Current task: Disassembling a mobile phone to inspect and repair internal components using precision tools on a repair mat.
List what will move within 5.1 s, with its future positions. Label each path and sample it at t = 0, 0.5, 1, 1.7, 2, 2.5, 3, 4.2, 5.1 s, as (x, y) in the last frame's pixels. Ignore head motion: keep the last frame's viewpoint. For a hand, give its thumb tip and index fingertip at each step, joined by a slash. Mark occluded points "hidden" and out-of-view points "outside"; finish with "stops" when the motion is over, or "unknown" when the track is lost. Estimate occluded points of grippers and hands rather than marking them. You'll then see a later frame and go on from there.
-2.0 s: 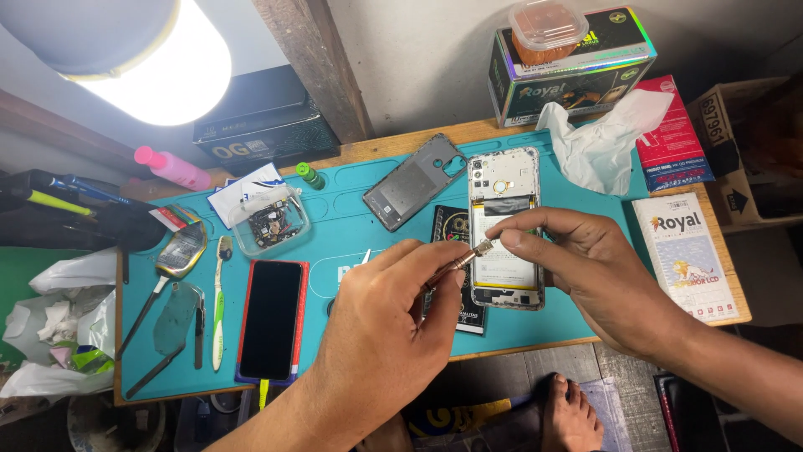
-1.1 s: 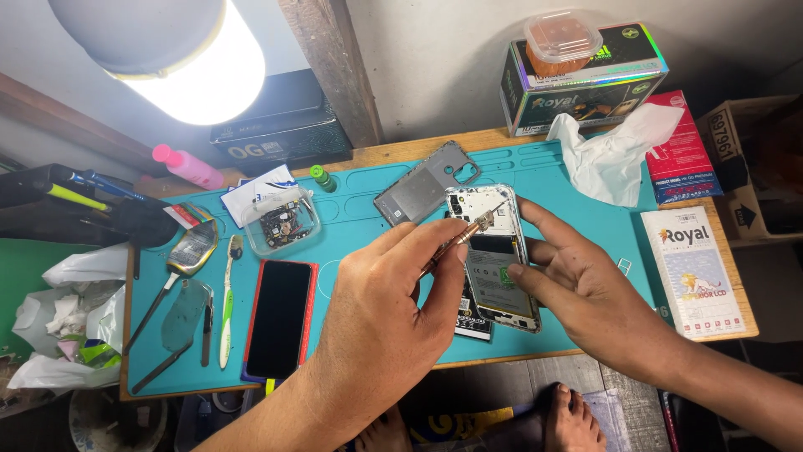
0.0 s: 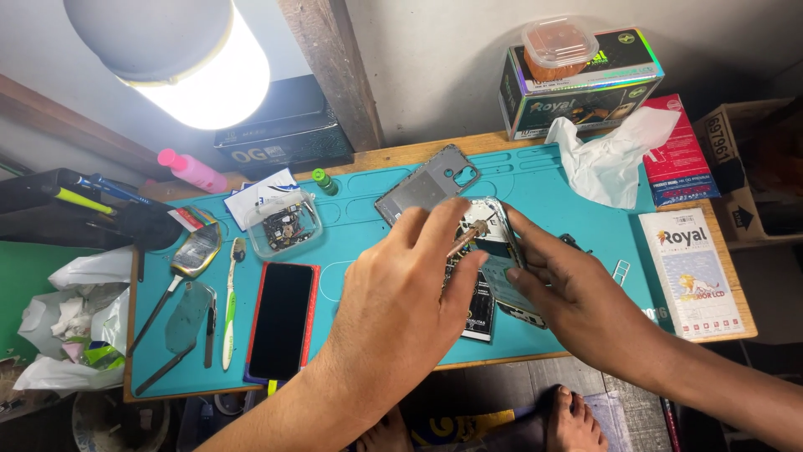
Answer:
opened white smartphone: (501, 260) (502, 259) (502, 259) (480, 212) (488, 221) (494, 211) (497, 216) (481, 215) (477, 219)
copper-colored precision tool: (463, 241) (465, 239) (460, 239) (443, 210) (447, 212) (461, 220) (467, 227) (439, 200) (433, 210)
left hand: (474, 246)/(462, 217) (476, 249)/(466, 207) (475, 245)/(462, 217) (444, 205)/(457, 195) (460, 212)/(468, 204) (474, 220)/(480, 215) (480, 232)/(485, 224) (442, 206)/(448, 181) (447, 202)/(432, 179)
right hand: (505, 273)/(491, 196) (509, 270)/(495, 198) (512, 269)/(496, 198) (502, 217)/(485, 138) (496, 210)/(479, 204) (508, 199)/(495, 203) (513, 204)/(500, 204) (491, 224)/(489, 166) (487, 230)/(484, 171)

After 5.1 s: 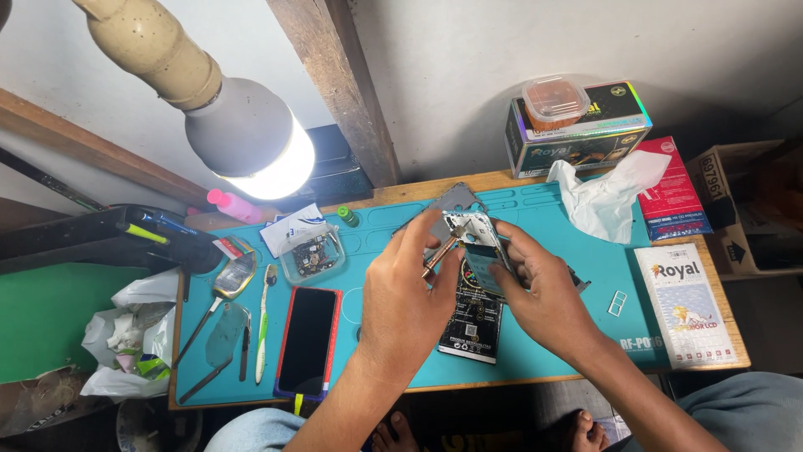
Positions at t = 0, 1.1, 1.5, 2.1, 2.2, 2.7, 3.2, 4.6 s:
opened white smartphone: (482, 255) (489, 250) (493, 248) (499, 243) (497, 244) (493, 249) (500, 245) (489, 245)
copper-colored precision tool: (442, 251) (464, 258) (466, 261) (469, 263) (468, 264) (434, 243) (449, 253) (449, 264)
left hand: (454, 245)/(442, 225) (475, 258)/(470, 257) (475, 261)/(473, 266) (477, 269)/(474, 261) (478, 268)/(474, 261) (434, 242)/(445, 232) (454, 254)/(457, 246) (461, 258)/(456, 258)
right hand: (491, 265)/(488, 213) (502, 245)/(486, 251) (511, 235)/(496, 239) (510, 240)/(496, 246) (508, 241)/(493, 247) (498, 257)/(503, 197) (511, 247)/(520, 193) (498, 257)/(500, 206)

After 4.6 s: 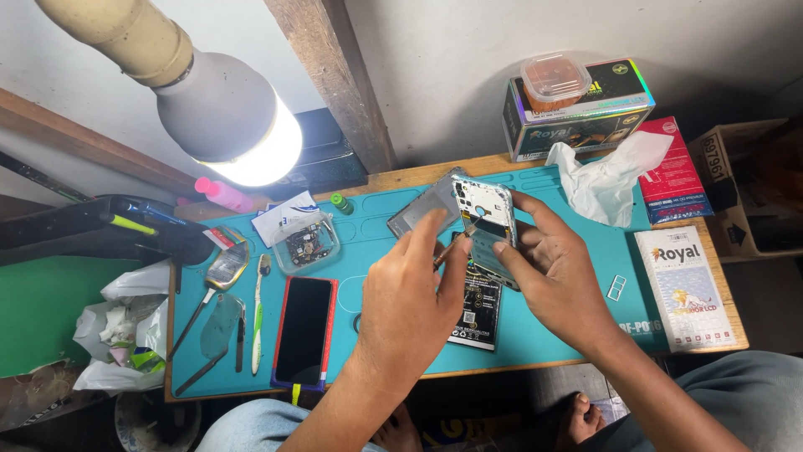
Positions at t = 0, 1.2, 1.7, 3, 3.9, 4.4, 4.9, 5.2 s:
opened white smartphone: (488, 231) (487, 236) (500, 240) (494, 241) (567, 190) (539, 209) (523, 221) (524, 221)
copper-colored precision tool: (447, 251) (448, 252) (446, 238) (460, 260) (452, 234) (480, 252) (486, 252) (482, 258)
left hand: (459, 245)/(453, 245) (457, 247)/(455, 240) (438, 230)/(453, 239) (475, 255)/(480, 242) (473, 228)/(471, 225) (498, 247)/(500, 248) (499, 252)/(502, 255) (500, 255)/(504, 256)
right hand: (497, 243)/(498, 191) (497, 249)/(495, 192) (512, 232)/(514, 191) (501, 241)/(490, 241) (597, 190)/(600, 192) (565, 210)/(558, 207) (549, 220)/(533, 214) (547, 222)/(534, 219)

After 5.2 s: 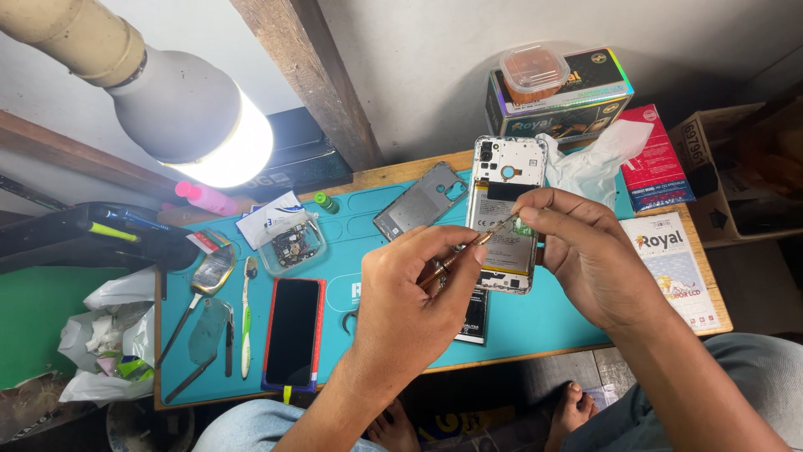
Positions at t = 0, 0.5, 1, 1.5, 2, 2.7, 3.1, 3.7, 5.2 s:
opened white smartphone: (506, 213) (508, 210) (487, 219) (484, 216) (480, 218) (477, 221) (484, 228) (563, 187) (566, 222)
copper-colored precision tool: (462, 252) (449, 242) (459, 245) (459, 246) (461, 248) (470, 238) (456, 245) (448, 267) hidden
left hand: (479, 248)/(483, 249) (462, 241)/(463, 231) (468, 246)/(472, 230) (472, 247)/(474, 230) (465, 250)/(464, 247) (470, 247)/(459, 247) (467, 242)/(464, 250) (447, 274)/(438, 277) (511, 222)/(510, 210)
right hand: (527, 213)/(515, 211) (518, 218)/(560, 163) (509, 218)/(501, 168) (499, 226)/(501, 168) (493, 227)/(483, 176) (491, 231)/(483, 177) (505, 225)/(497, 183) (580, 184)/(581, 137) (561, 225)/(544, 217)

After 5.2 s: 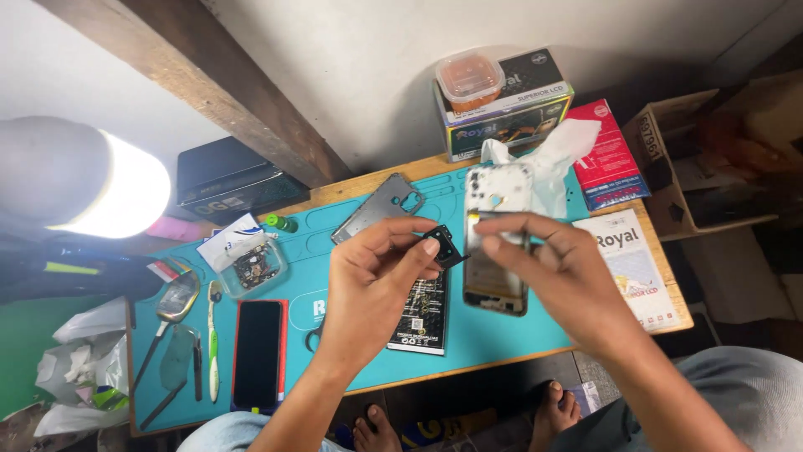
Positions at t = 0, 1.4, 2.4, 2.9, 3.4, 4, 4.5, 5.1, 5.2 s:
opened white smartphone: (497, 237) (402, 267) (421, 284) (420, 288) (434, 261) (463, 218) (449, 233) (444, 236) (443, 236)
copper-colored precision tool: hidden (368, 318) (368, 318) (368, 318) (368, 318) (393, 275) (378, 257) stops
small black camera cover: (442, 247) (371, 279) (369, 254) (374, 257) (404, 256) (429, 252) (425, 263) stops
left hand: (437, 243)/(439, 229) (336, 265)/(348, 275) (364, 259)/(363, 241) (371, 263)/(370, 249) (387, 271)/(372, 261) (380, 293)/(382, 294) (385, 264)/(385, 258) (382, 266)/(382, 264) (381, 266)/(382, 264)
right hand: (491, 240)/(477, 232) (397, 283)/(399, 287) (413, 281)/(422, 192) (411, 282)/(419, 200) (431, 258)/(432, 267) (451, 253)/(458, 261) (444, 261)/(441, 263) (438, 263)/(437, 268) (436, 265)/(435, 267)

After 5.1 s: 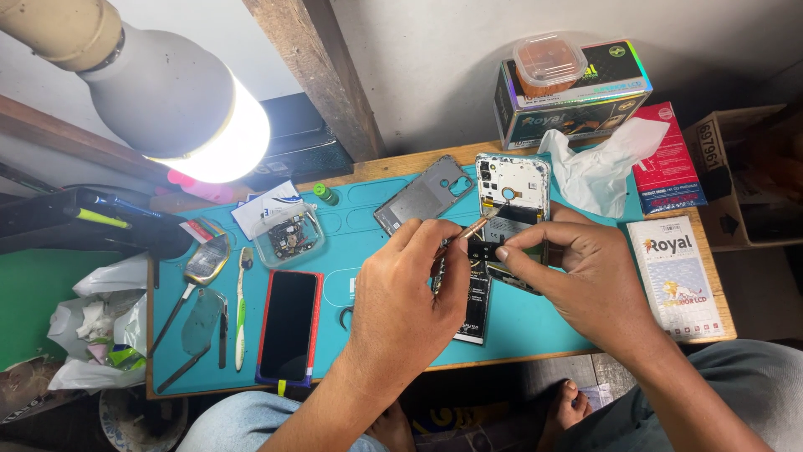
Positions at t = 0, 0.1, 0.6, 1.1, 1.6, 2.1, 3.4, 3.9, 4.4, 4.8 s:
opened white smartphone: (513, 221) (514, 221) (508, 227) (498, 231) (494, 238) (492, 238) (503, 235) (495, 234) (494, 234) (511, 228)
copper-colored precision tool: (462, 236) (462, 236) (463, 244) (463, 239) (452, 249) (451, 255) (460, 248) (451, 254) (452, 252) (434, 228)
small black camera cover: (484, 250) (485, 250) (482, 255) (476, 264) (476, 269) (472, 269) (480, 264) (476, 268) (475, 266) (488, 231)
left hand: (460, 244)/(460, 242) (460, 244)/(459, 243) (466, 249)/(457, 245) (464, 251)/(446, 265) (464, 255)/(443, 256) (461, 260)/(442, 270) (462, 253)/(468, 241) (460, 256)/(446, 258) (464, 254)/(451, 256) (449, 239)/(441, 236)
right hand: (504, 249)/(502, 253) (503, 251)/(501, 252) (496, 262)/(498, 259) (490, 266)/(488, 266) (483, 271)/(482, 274) (483, 269)/(481, 271) (495, 261)/(493, 267) (486, 268)/(485, 273) (486, 267)/(484, 270) (512, 235)/(507, 239)

